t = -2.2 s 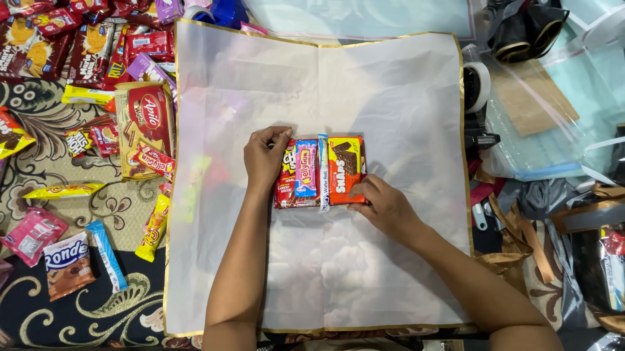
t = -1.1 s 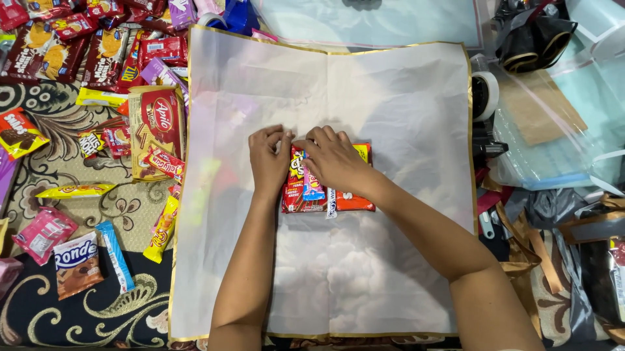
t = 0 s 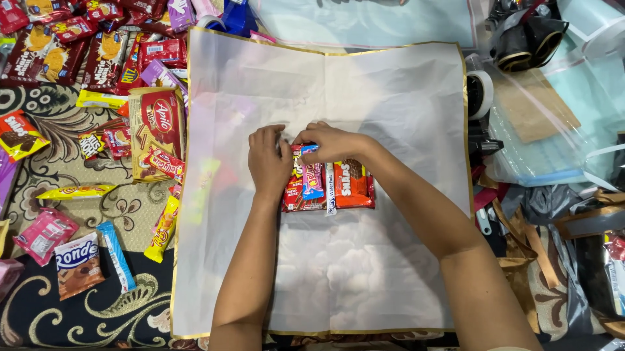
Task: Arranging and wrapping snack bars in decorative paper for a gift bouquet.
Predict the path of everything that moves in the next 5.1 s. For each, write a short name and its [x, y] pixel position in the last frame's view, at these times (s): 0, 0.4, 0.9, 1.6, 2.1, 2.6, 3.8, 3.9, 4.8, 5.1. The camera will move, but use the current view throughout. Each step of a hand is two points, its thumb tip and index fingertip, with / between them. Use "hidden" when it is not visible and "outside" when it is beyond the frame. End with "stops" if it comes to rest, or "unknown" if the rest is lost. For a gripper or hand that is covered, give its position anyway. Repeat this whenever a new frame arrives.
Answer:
left hand: [281, 143]/[283, 131] [303, 142]/[304, 139] [334, 175]/[335, 142] [336, 159]/[337, 129] [413, 205]/[426, 193] [474, 242]/[485, 235] [483, 303]/[494, 300] [442, 268]/[447, 260] [301, 171]/[300, 136] [314, 181]/[313, 144]
right hand: [299, 163]/[297, 146] [325, 151]/[322, 132] [347, 218]/[341, 156] [364, 211]/[360, 175] [495, 122]/[489, 132] [486, 126]/[482, 135] [452, 155]/[453, 149] [407, 177]/[405, 163] [352, 208]/[354, 164] [353, 203]/[355, 166]

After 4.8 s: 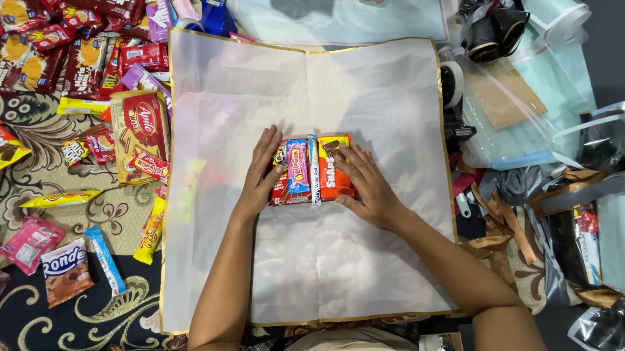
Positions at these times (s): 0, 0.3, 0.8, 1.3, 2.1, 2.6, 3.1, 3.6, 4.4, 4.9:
left hand: [283, 167]/[280, 133] [297, 176]/[294, 140] [269, 159]/[265, 128] [257, 159]/[261, 128] [266, 171]/[271, 166] [266, 178]/[269, 168] [270, 221]/[262, 194] [270, 230]/[255, 199] [307, 343]/[320, 289] [243, 319]/[261, 290]
right hand: [335, 199]/[334, 157] [336, 196]/[336, 159] [341, 191]/[359, 144] [340, 195]/[359, 146] [352, 177]/[354, 162] [361, 170]/[360, 157] [380, 198]/[382, 181] [365, 217]/[378, 184] [355, 298]/[349, 252] [399, 288]/[397, 235]

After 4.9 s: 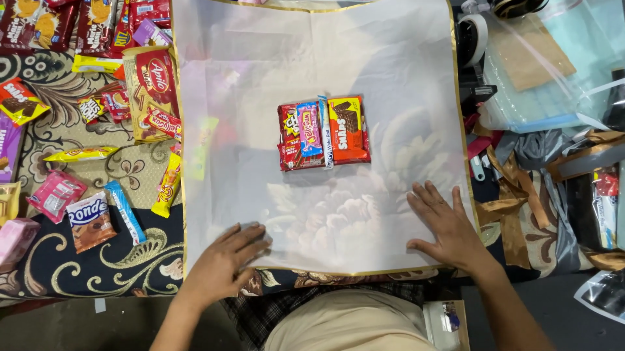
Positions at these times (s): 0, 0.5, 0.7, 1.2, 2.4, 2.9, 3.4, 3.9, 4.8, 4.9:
gold-edged translucent wrapping paper: [321, 138] [320, 125] [319, 125] [319, 117] [319, 116] [321, 116] [319, 116] [317, 107] stops
left hand: [255, 268]/[272, 241] [235, 229]/[238, 240] [242, 228]/[243, 223] [165, 248]/[185, 220] [205, 197]/[189, 186] [288, 234]/[293, 201] [248, 222]/[255, 203] [221, 197]/[215, 197] [213, 219]/[211, 211] [210, 215]/[205, 214]
right hand: [406, 245]/[407, 194] [476, 270]/[476, 204] [482, 225]/[472, 212] [454, 183]/[460, 189] [447, 178]/[476, 173] [394, 224]/[393, 192] [420, 203]/[413, 192] [426, 168]/[434, 174] [438, 197]/[437, 195] [437, 191]/[436, 193]

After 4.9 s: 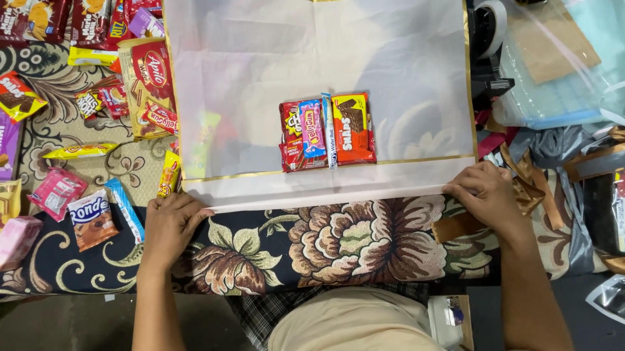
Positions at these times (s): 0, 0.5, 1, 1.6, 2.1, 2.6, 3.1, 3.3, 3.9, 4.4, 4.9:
gold-edged translucent wrapping paper: [322, 104] [322, 105] [321, 104] [322, 96] [321, 95] [320, 93] [321, 91] stops
left hand: [212, 214]/[207, 212] [219, 202]/[203, 199] [252, 214]/[244, 198] [244, 180]/[234, 187] [257, 189]/[267, 182] [268, 183]/[270, 178] [299, 187]/[297, 169] [327, 191]/[333, 167] [329, 179]/[334, 165] [330, 166]/[332, 162] [330, 165]/[332, 158]
right hand: [446, 190]/[445, 192] [434, 183]/[454, 176] [421, 197]/[431, 183] [425, 157]/[436, 161] [413, 164]/[409, 168] [389, 170]/[393, 163] [390, 161]/[396, 160] [391, 163]/[396, 161] [390, 160]/[397, 161] [368, 168]/[370, 161] [347, 166]/[346, 148]

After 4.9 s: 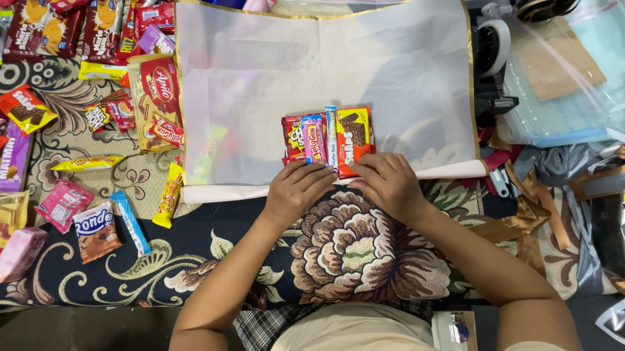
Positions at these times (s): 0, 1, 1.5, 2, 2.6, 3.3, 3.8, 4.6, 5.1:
piece of clear tape: hidden hidden hidden [500, 86] [501, 128] [504, 133] [505, 134] hidden hidden
left hand: [334, 182]/[336, 176] [320, 187]/[320, 177] [319, 185]/[321, 178] [320, 189]/[321, 178] [319, 191]/[320, 177] [319, 193]/[317, 175] [306, 187]/[318, 175] [305, 188]/[319, 166] [307, 189]/[319, 168]
right hand: [351, 182]/[351, 165] [352, 184]/[354, 169] [461, 116]/[460, 119] [504, 86]/[504, 99] [503, 111]/[505, 119] [501, 111]/[499, 122] [502, 111]/[500, 119] [331, 205]/[318, 202] [329, 193]/[318, 191]

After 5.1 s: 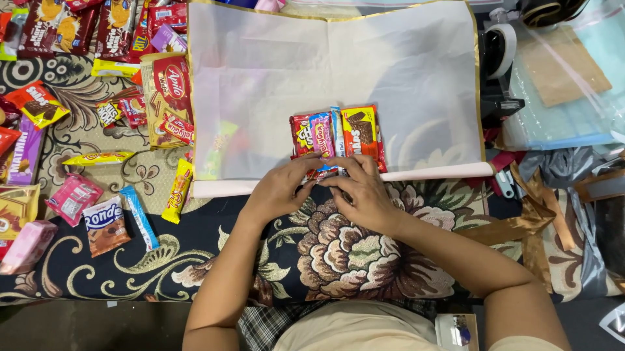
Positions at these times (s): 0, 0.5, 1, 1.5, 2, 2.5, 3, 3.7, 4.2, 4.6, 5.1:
bundle of snack bars: [337, 142] [337, 142] [337, 142] [337, 142] [337, 142] [335, 144] [333, 144] [336, 143] [334, 146] [302, 155] [335, 126]
gold-edged translucent wrapping paper: [334, 101] [333, 102] [334, 102] [333, 101] [333, 101] [333, 101] [333, 101] [331, 102] [324, 98] [271, 116] [281, 117]
left hand: [314, 184]/[326, 163] [313, 183]/[325, 162] [313, 183]/[325, 161] [318, 184]/[321, 151] [323, 150]/[326, 123] [330, 140]/[338, 112] [328, 132]/[336, 110] [238, 125]/[209, 96] [202, 139]/[182, 107] [173, 192]/[154, 158] [151, 167]/[120, 140]
right hand: [335, 189]/[324, 187] [330, 182]/[323, 177] [330, 180]/[326, 177] [357, 156]/[355, 146] [369, 149]/[363, 132] [342, 149]/[335, 138] [342, 150]/[335, 140] [400, 181]/[405, 165] [401, 177]/[405, 176] [374, 157]/[374, 156] [404, 117]/[408, 110]

